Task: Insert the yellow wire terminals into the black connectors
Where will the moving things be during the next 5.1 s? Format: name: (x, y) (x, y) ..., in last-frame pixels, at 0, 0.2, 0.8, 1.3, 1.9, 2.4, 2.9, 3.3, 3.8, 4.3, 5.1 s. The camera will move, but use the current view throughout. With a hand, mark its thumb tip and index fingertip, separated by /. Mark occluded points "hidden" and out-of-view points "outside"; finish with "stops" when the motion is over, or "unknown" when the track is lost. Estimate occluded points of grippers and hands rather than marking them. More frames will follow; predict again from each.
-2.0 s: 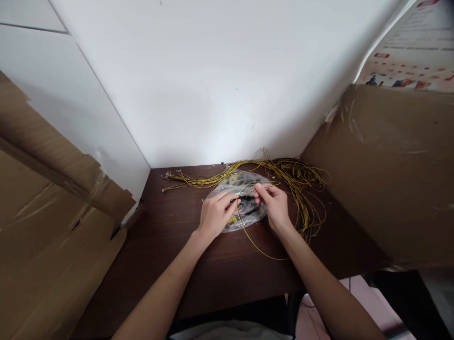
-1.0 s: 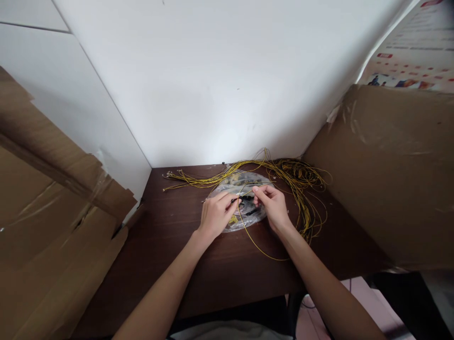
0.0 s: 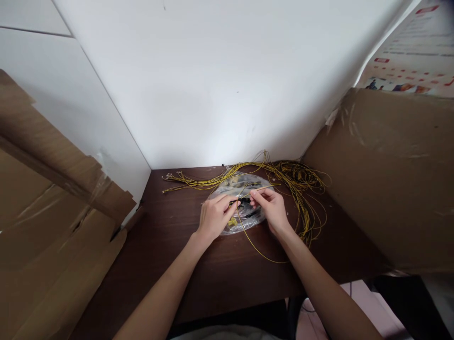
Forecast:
single yellow wire: (256, 250) (256, 250) (255, 248) (254, 248) (254, 248) (253, 247) (253, 248) (247, 223) (247, 222) (263, 252) (263, 249)
right hand: (252, 191)/(251, 196) (256, 189)/(256, 194) (268, 184)/(267, 190) (253, 191)/(252, 194) (247, 199)/(248, 197) (250, 196)/(253, 196) (248, 197)/(251, 193) (249, 196)/(251, 192) (248, 199)/(249, 195) (254, 193)/(255, 191) (262, 188)/(264, 185)

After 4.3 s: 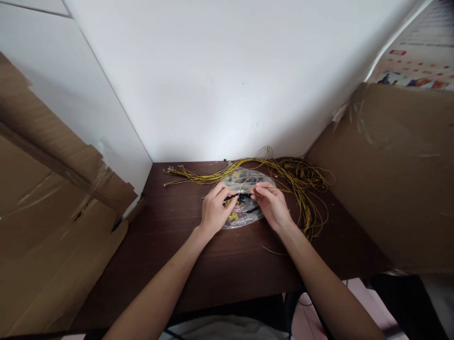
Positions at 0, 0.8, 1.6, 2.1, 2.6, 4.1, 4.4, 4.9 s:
single yellow wire: (264, 247) (264, 244) (256, 236) (270, 209) (255, 222) (259, 232) stops
left hand: (236, 197)/(238, 196) (236, 196)/(237, 193) (230, 189)/(232, 184) (231, 191)/(235, 185) (238, 197)/(243, 189) (238, 195)/(238, 197) (239, 196)/(240, 198) (240, 196)/(243, 191)
right hand: (256, 188)/(257, 186) (264, 184)/(267, 181) (241, 203)/(236, 198) (271, 184)/(271, 178) (242, 198)/(239, 192) (242, 196)/(241, 195) stops

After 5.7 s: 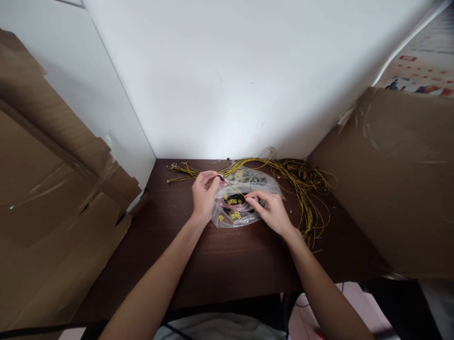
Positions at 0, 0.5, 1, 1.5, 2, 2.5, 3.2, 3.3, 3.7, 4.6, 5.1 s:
single yellow wire: (247, 197) (277, 179) (273, 173) (278, 206) (282, 207) (283, 207) (288, 206) stops
small black connector: (221, 178) (195, 171) (203, 172) (211, 176) (218, 181) (226, 185) (232, 190) (232, 190) (233, 190) hidden hidden
left hand: (222, 177)/(216, 175) (192, 170)/(185, 172) (204, 173)/(201, 172) (216, 177)/(215, 175) (220, 180)/(220, 176) (228, 188)/(229, 184) (235, 192)/(237, 188) (234, 192)/(236, 188) (235, 192)/(239, 189) (239, 191)/(237, 187) (240, 192)/(239, 190)
right hand: (249, 199)/(246, 201) (307, 182)/(305, 183) (323, 173)/(318, 170) (234, 203)/(227, 206) (219, 221)/(217, 217) (234, 197)/(232, 195) (239, 193)/(238, 190) (239, 193)/(238, 191) (239, 192)/(238, 191) (244, 189)/(242, 186) (244, 190)/(242, 188)

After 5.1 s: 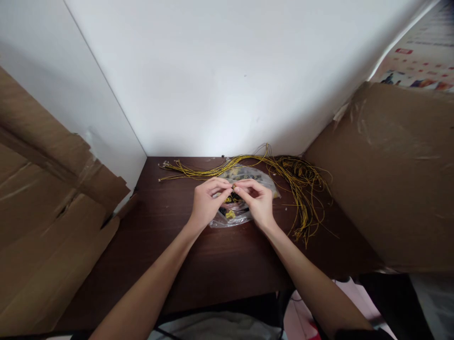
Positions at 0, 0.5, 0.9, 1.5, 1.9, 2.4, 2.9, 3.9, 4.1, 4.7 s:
left hand: (233, 191)/(232, 190) (233, 192)/(232, 191) (231, 191)/(236, 182) (217, 184)/(222, 177) (219, 185)/(223, 180) (217, 184)/(222, 178) (218, 183)/(222, 176) (219, 184)/(224, 178) (219, 184)/(224, 178) (223, 186)/(228, 180)
right hand: (237, 189)/(235, 187) (236, 190)/(235, 189) (235, 189)/(235, 184) (225, 210)/(220, 209) (222, 213)/(218, 212) (232, 197)/(225, 195) (232, 198)/(226, 194) (235, 197)/(231, 194) (233, 198)/(230, 197) (238, 187)/(235, 188)

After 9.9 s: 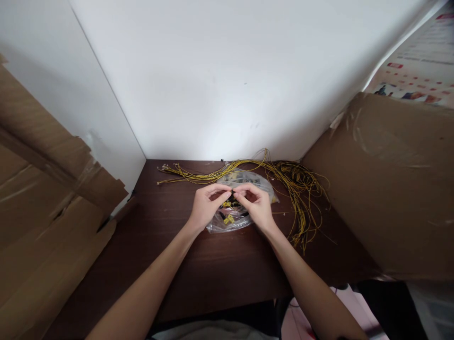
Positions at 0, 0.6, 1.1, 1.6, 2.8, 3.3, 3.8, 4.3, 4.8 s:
single yellow wire: (282, 213) (282, 214) (282, 215) (282, 213) (275, 194) (264, 224) (259, 249) (249, 295) (252, 247)
left hand: (232, 194)/(232, 191) (232, 196)/(231, 193) (236, 202)/(238, 191) (233, 199)/(235, 191) (153, 172)/(153, 165) (157, 194)/(164, 191) (156, 198)/(166, 195) stops
right hand: (236, 195)/(234, 191) (235, 196)/(232, 194) (234, 198)/(234, 195) (234, 196)/(232, 192) (378, 209)/(374, 208) unknown

